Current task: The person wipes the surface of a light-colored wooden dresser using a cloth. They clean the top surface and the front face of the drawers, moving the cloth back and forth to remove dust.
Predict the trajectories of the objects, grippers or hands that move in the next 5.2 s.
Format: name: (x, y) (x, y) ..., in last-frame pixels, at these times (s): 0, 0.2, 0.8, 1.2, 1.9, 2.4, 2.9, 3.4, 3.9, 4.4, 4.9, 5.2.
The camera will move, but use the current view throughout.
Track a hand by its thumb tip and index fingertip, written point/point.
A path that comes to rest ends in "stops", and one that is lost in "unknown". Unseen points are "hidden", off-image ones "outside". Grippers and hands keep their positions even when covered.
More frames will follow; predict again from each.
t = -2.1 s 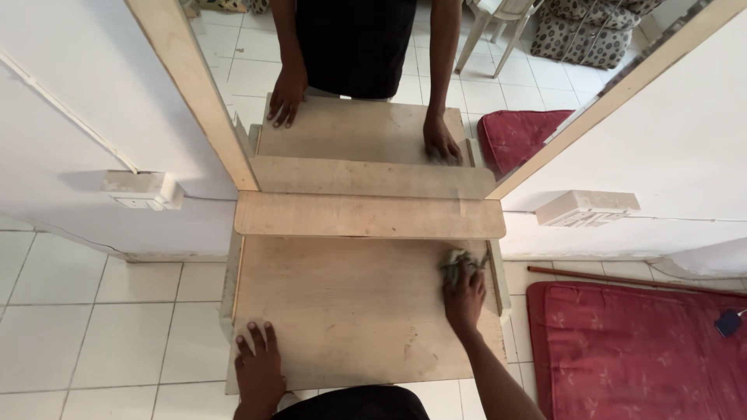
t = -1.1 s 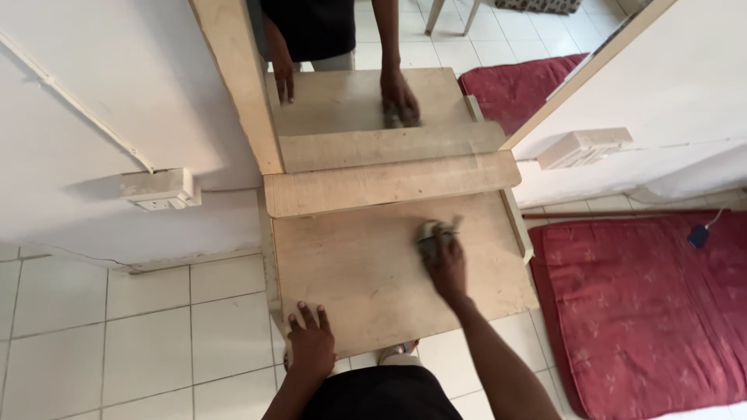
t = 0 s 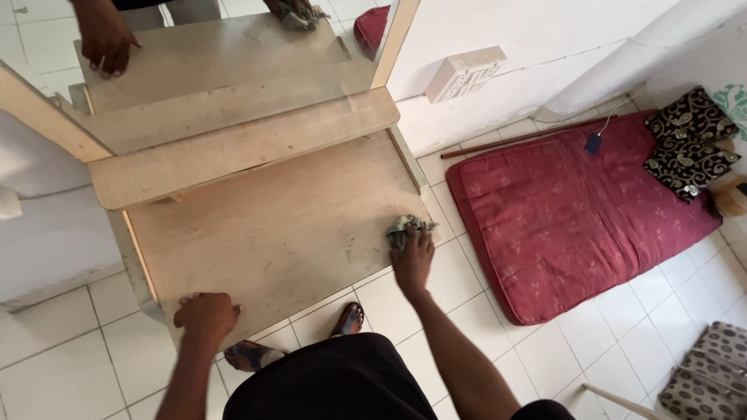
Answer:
crumpled grey-green cloth: (409, 231) (355, 242) (413, 225) (339, 249) (409, 213) (245, 291) (383, 224) (273, 267) (332, 234) (349, 226) (231, 280) (226, 253)
left hand: (243, 309)/(217, 307) (241, 307)/(204, 289) (252, 310)/(212, 293) (244, 316)/(213, 297) (255, 312)/(215, 293) (244, 325)/(215, 304) (247, 328)/(217, 304) (245, 330)/(215, 306) (244, 334)/(213, 309) (247, 336)/(218, 308) (244, 336)/(231, 319) (240, 345)/(230, 316)
right hand: (393, 253)/(409, 226) (351, 268)/(354, 240) (408, 244)/(412, 216) (344, 276)/(334, 242) (395, 229)/(410, 201) (268, 314)/(241, 290) (373, 245)/(385, 212) (286, 296)/(270, 265) (329, 261)/(331, 224) (346, 252)/(345, 218) (249, 303)/(226, 283) (241, 281)/(216, 248)

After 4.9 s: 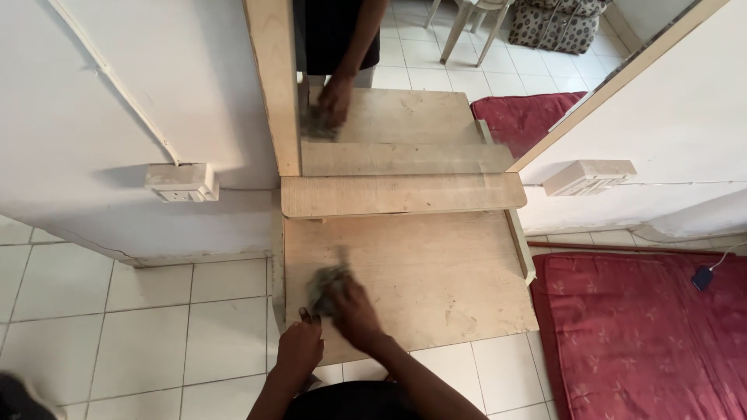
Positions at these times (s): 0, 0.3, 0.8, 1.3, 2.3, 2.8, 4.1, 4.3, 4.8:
crumpled grey-green cloth: (328, 289) (335, 264) (314, 283) (434, 254) (489, 280) (440, 328) (476, 299) (435, 298) (447, 300)
left hand: (320, 344)/(312, 325) (318, 351)/(315, 321) (317, 355)/(316, 319) (321, 353)/(310, 327) (350, 352)/(305, 328) (351, 350)/(305, 323) (348, 362)/(314, 317) (341, 369)/(315, 317) (341, 366)/(317, 316)
right hand: (336, 315)/(325, 291) (338, 292)/(329, 258) (331, 308)/(308, 281) (420, 280)/(433, 248) (477, 301)/(488, 272) (449, 353)/(437, 332) (460, 319)/(478, 292) (420, 318)/(439, 288) (437, 324)/(447, 293)

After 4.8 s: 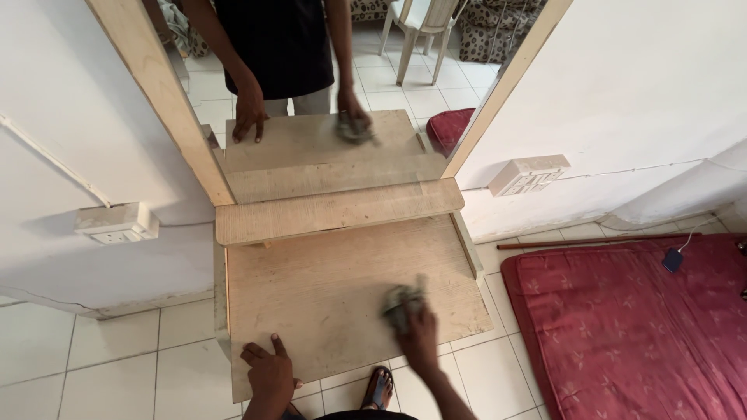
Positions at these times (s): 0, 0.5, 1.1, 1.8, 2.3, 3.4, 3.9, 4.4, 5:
crumpled grey-green cloth: (404, 306) (316, 338) (462, 285) (432, 289) (384, 307) (281, 323) (421, 299) (315, 333) (375, 286)
left hand: (300, 384)/(273, 335) (294, 382)/(271, 335) (296, 384)/(271, 335) (296, 379)/(271, 333) (294, 377)/(266, 332) (283, 369)/(259, 333) (281, 365)/(260, 324) (289, 374)/(261, 333) (279, 379)/(259, 339)
right hand: (396, 331)/(403, 298) (326, 366)/(314, 345) (461, 305)/(463, 275) (431, 311)/(422, 290) (385, 333)/(383, 297) (292, 347)/(281, 321) (406, 316)/(425, 291) (321, 357)/(307, 337) (377, 313)/(373, 275)

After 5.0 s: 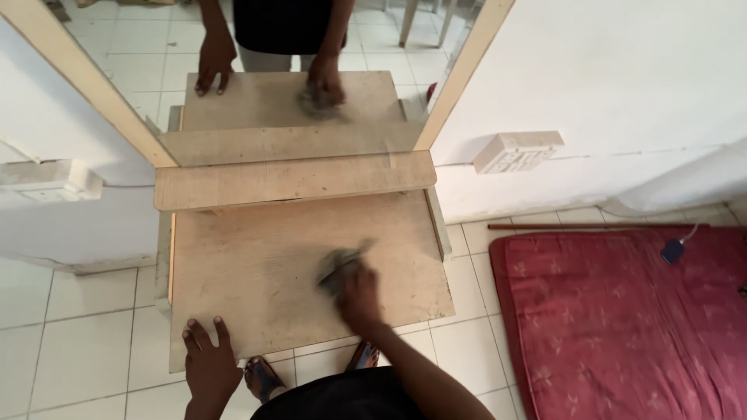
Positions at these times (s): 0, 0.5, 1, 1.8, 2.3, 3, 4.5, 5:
crumpled grey-green cloth: (341, 271) (409, 257) (326, 281) (355, 282) (317, 298) (197, 365) (413, 264) (214, 306)
left hand: (237, 357)/(216, 317) (251, 360)/(219, 318) (247, 358)/(225, 316) (223, 352)/(223, 317) (209, 340)/(215, 324) (200, 330)/(199, 325) (223, 355)/(217, 349) (207, 352)/(208, 347)
right hand: (342, 298)/(340, 259) (409, 278)/(410, 248) (331, 308)/(321, 277) (347, 303)/(360, 272) (316, 327)/(319, 291) (207, 378)/(189, 356) (398, 282)/(416, 253) (234, 328)/(208, 307)

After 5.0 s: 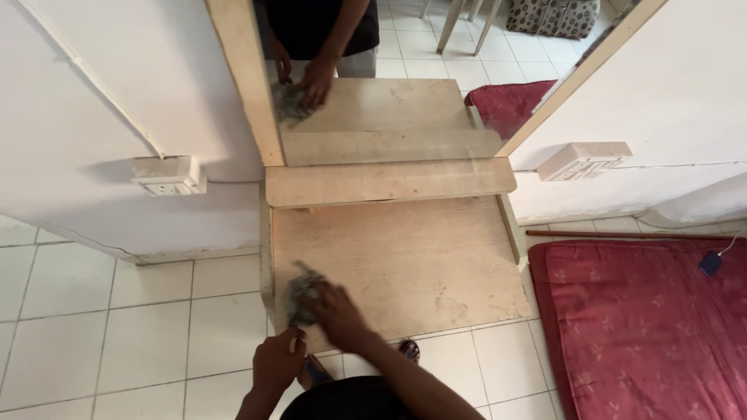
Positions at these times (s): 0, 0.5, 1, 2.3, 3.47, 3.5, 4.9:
crumpled grey-green cloth: (306, 297) (480, 273) (292, 267) (343, 273) (372, 258) (391, 254) (471, 274)
left hand: (303, 341)/(301, 336) (297, 335)/(299, 331) (303, 343)/(303, 333) (302, 343)/(299, 332) (321, 359)/(315, 344) (321, 357)/(314, 342) (302, 338)/(290, 307)
right hand: (325, 318)/(301, 298) (466, 287)/(484, 261) (297, 294)/(290, 267) (356, 299)/(344, 274) (378, 282)/(373, 254) (392, 275)/(390, 245) (450, 290)/(473, 266)

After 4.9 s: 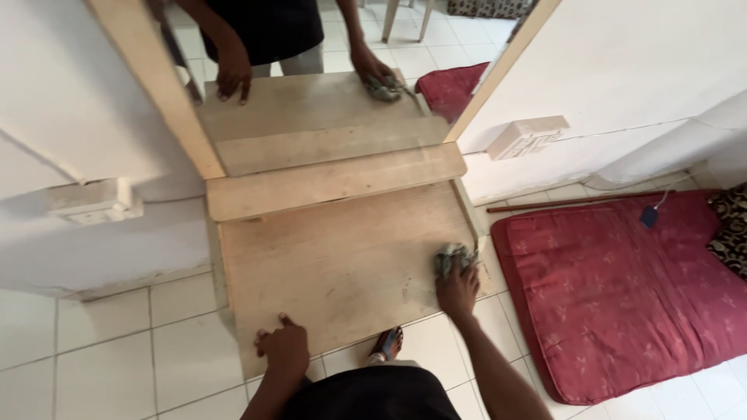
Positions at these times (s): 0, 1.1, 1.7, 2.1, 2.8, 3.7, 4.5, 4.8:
crumpled grey-green cloth: (455, 260) (454, 250) (465, 237) (438, 245) (479, 266) (408, 269) (292, 321) (441, 269)
left hand: (294, 343)/(277, 314) (300, 348)/(276, 324) (302, 348)/(271, 334) (318, 345)/(275, 324) (303, 329)/(294, 331) (273, 351)/(250, 336) (265, 356)/(253, 348) (262, 357)/(256, 349)
right hand: (436, 278)/(456, 252) (445, 272)/(456, 242) (453, 262)/(452, 230) (432, 271)/(440, 239) (464, 286)/(479, 262) (402, 294)/(409, 265) (304, 338)/(286, 332) (432, 292)/(440, 267)

